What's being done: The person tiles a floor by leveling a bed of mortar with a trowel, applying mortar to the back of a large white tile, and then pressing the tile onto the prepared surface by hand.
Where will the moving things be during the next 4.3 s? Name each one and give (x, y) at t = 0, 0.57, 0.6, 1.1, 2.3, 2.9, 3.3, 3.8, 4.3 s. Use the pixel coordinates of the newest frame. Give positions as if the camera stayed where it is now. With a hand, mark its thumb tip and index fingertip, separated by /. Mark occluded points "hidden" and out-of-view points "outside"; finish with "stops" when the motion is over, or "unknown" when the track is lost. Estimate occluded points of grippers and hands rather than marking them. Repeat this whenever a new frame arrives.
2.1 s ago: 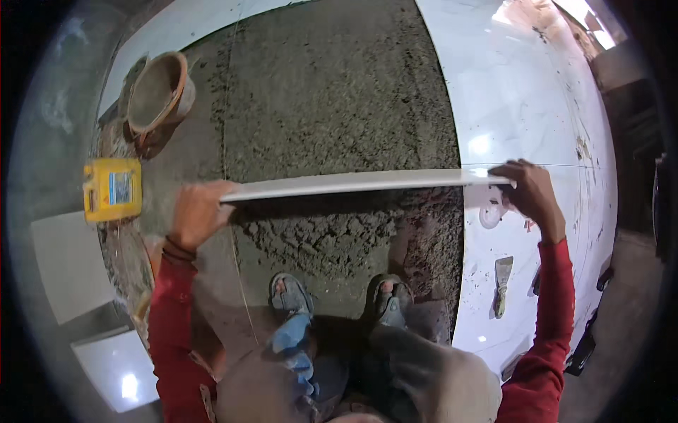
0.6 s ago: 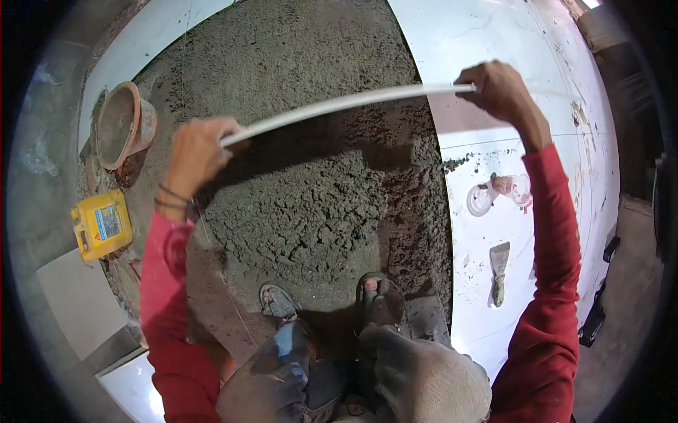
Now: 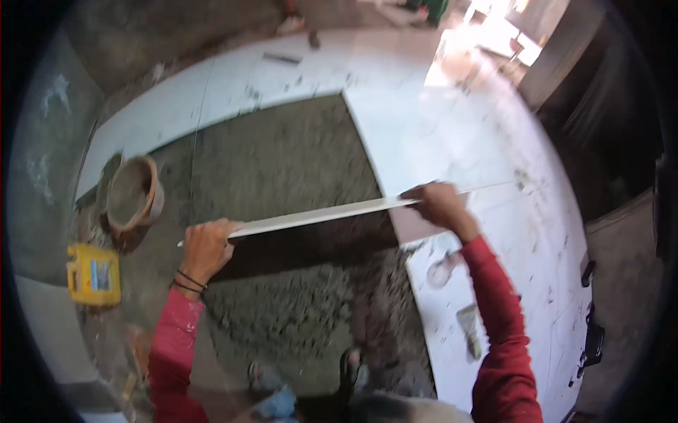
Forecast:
large white tile: (323, 216) (317, 271) (315, 263) (284, 192) (283, 306) (357, 275) (353, 260) (341, 268) (315, 296)
small clear plastic bag with red pieces: (445, 269) (445, 269) (445, 269) (445, 269) (445, 269) (445, 269) (472, 259) (501, 263) (501, 263)
left hand: (232, 241)/(242, 229) (228, 292)/(236, 281) (226, 283)/(233, 273) (206, 220)/(215, 206) (217, 331)/(218, 319) (221, 324)/(217, 313) (215, 311)/(207, 302) (214, 320)/(208, 310) (216, 328)/(221, 314)
right hand: (410, 206)/(402, 201) (409, 245)/(404, 238) (412, 241)/(407, 233) (367, 176)/(367, 169) (387, 279)/(384, 273) (475, 246)/(494, 223) (467, 260)/(482, 244) (471, 269)/(481, 252) (421, 255)/(417, 238)

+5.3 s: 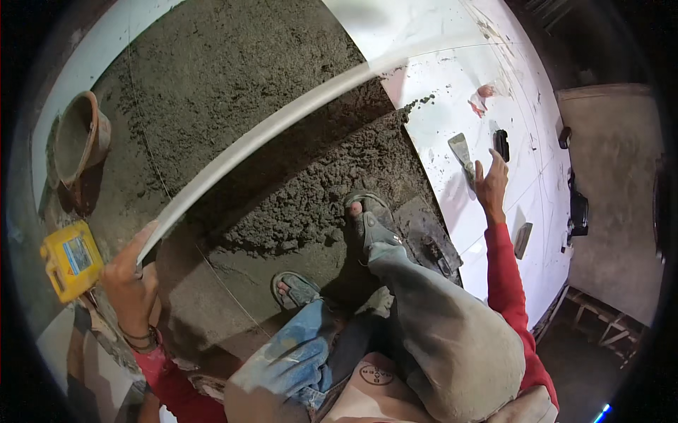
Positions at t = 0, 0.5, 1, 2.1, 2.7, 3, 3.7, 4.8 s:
large white tile: (291, 114) (213, 128) (119, 134) (146, 185) (104, 136) (143, 124) (140, 140) (89, 156)
putty knife: (463, 158) (375, 164) (252, 191) (241, 90) (265, 185) (185, 61) (183, 127) (223, 269)
left hand: (154, 252)/(150, 228) (185, 236)/(181, 231) (142, 210)/(144, 206) (198, 317)/(199, 313) (115, 220)/(136, 222) (167, 235)/(180, 249) (182, 229)/(195, 225) (103, 179)/(125, 173)
right hand: (478, 164)/(491, 152) (398, 193)/(396, 171) (286, 226)/(269, 200) (261, 117)/(255, 106) (296, 210)/(284, 186) (209, 84)/(201, 65) (228, 157)/(212, 138) (276, 279)/(248, 261)

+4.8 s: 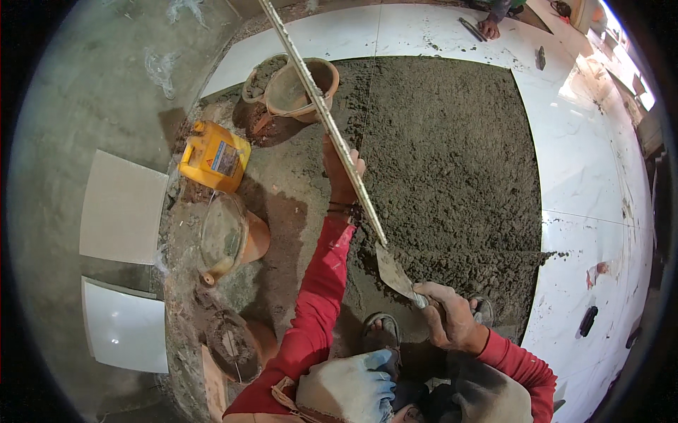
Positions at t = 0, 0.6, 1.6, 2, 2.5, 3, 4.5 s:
large white tile: (323, 116) (325, 110) (394, 139) (297, 144) (272, 161) (152, 324) (224, 229)
putty knife: (400, 280) (400, 255) (499, 56) (528, 268) hidden hidden (552, 328)
pointed mason's trowel: (221, 266) (221, 266) (221, 266) (221, 266) (221, 266) hidden (534, 290)
left hand: (323, 142)/(341, 154) (326, 158)/(350, 164) (336, 234)/(339, 238) (297, 249)/(298, 251) (278, 218)/(274, 218) (221, 373)/(204, 377) (207, 270)/(193, 274)
right hand: (423, 312)/(419, 288) (423, 286)/(416, 260) (534, 94)/(506, 74) (528, 271)/(525, 264) (549, 297)/(554, 291) (303, 253)/(282, 236) (527, 325)/(531, 325)

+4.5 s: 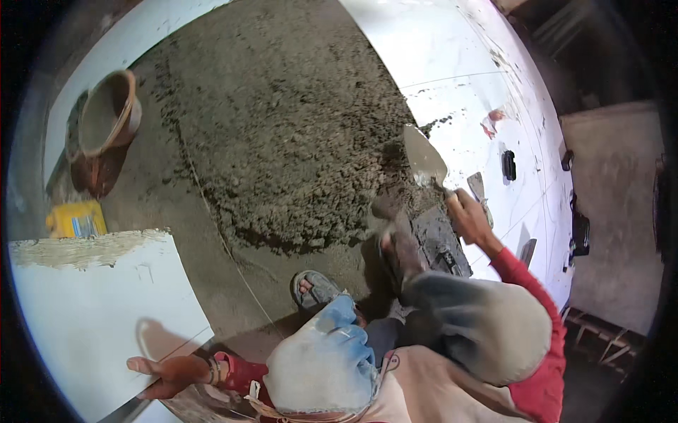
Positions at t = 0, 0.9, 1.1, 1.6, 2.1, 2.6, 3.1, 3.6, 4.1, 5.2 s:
large white tile: (106, 312) (101, 317) (105, 317) (104, 326) (101, 308) (98, 314) (82, 303) (93, 322) (83, 314) (108, 313)
pointed mason's trowel: (427, 164) (398, 123) (354, 170) (344, 141) (312, 219) (282, 116) (240, 150) (224, 148) (241, 209) (339, 144)
left hand: (125, 364)/(125, 374) (129, 370)/(126, 380) (134, 366)/(130, 377) (131, 379)/(131, 389) (135, 358)/(136, 366) (135, 358)/(133, 369) (137, 351)/(132, 361) (139, 363)/(135, 379) (136, 362)/(130, 373) (147, 364)/(145, 371)
right hand: (441, 199)/(445, 196) (410, 155)/(413, 156) (382, 198)/(384, 198) (367, 159)/(375, 163) (352, 227)/(358, 214) (314, 136)/(325, 128) (270, 164)/(270, 158) (271, 127)/(258, 128) (279, 189)/(273, 183) (362, 166)/(374, 165)

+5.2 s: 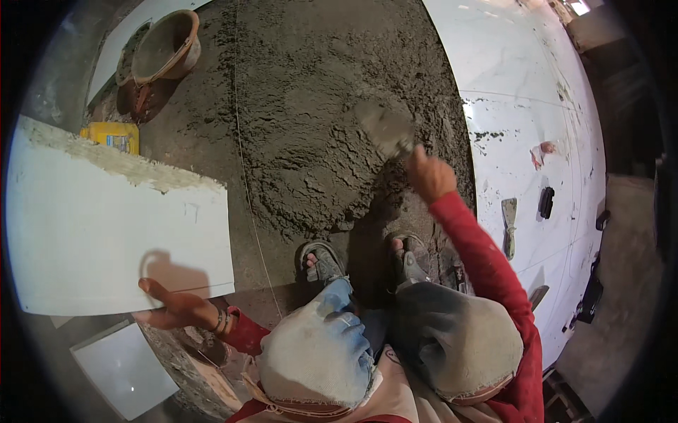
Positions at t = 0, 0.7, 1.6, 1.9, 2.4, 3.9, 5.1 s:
large white tile: (119, 227) (129, 202) (136, 212) (145, 185) (134, 185) (107, 151) (104, 250)
pointed mason's trowel: (388, 131) (433, 103) (454, 157) (452, 141) (440, 170) (334, 127) (332, 195)
left hand: (137, 282)/(135, 289) (142, 257)/(127, 266) (151, 269)/(137, 275) (154, 249)/(133, 258) (145, 255)/(127, 264) (146, 227)/(133, 234) (159, 318)/(149, 325)
right hand: (405, 159)/(417, 162) (439, 123)/(445, 139) (467, 171)/(471, 192) (459, 164)/(456, 174) (423, 189)/(415, 198) (360, 146)/(365, 147) (360, 223)/(367, 221)

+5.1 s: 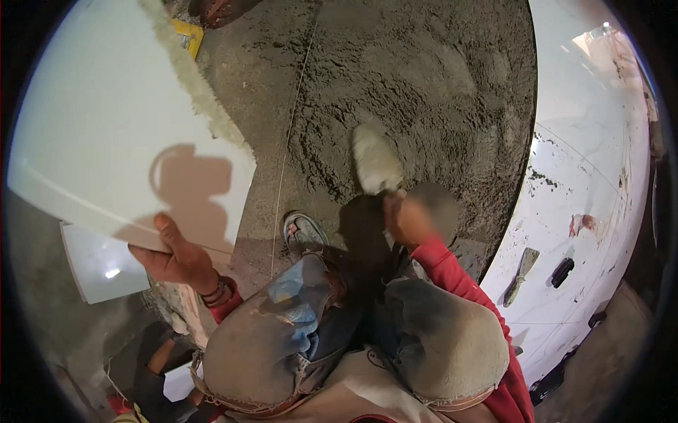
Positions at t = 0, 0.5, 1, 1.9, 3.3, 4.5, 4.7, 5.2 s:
large white tile: (127, 132) (124, 176) (116, 166) (138, 175) (149, 72) outside outside (538, 34)
pointed mason's trowel: (378, 164) (391, 162) (315, 160) (403, 97) hidden hidden hidden (494, 305)
left hand: (155, 216)/(143, 219) (155, 243)/(139, 246) (152, 233)/(144, 232) (146, 244)/(138, 242) (214, 222)/(207, 220) (233, 120)/(219, 108) (287, 53)/(287, 26) outside
right hand: (393, 203)/(400, 204) (395, 197)/(398, 198) (365, 172)/(366, 159) (432, 129)/(435, 126) (376, 137)/(371, 128) (447, 198)/(448, 185) (480, 283)/(486, 274) (592, 123)/(617, 106)

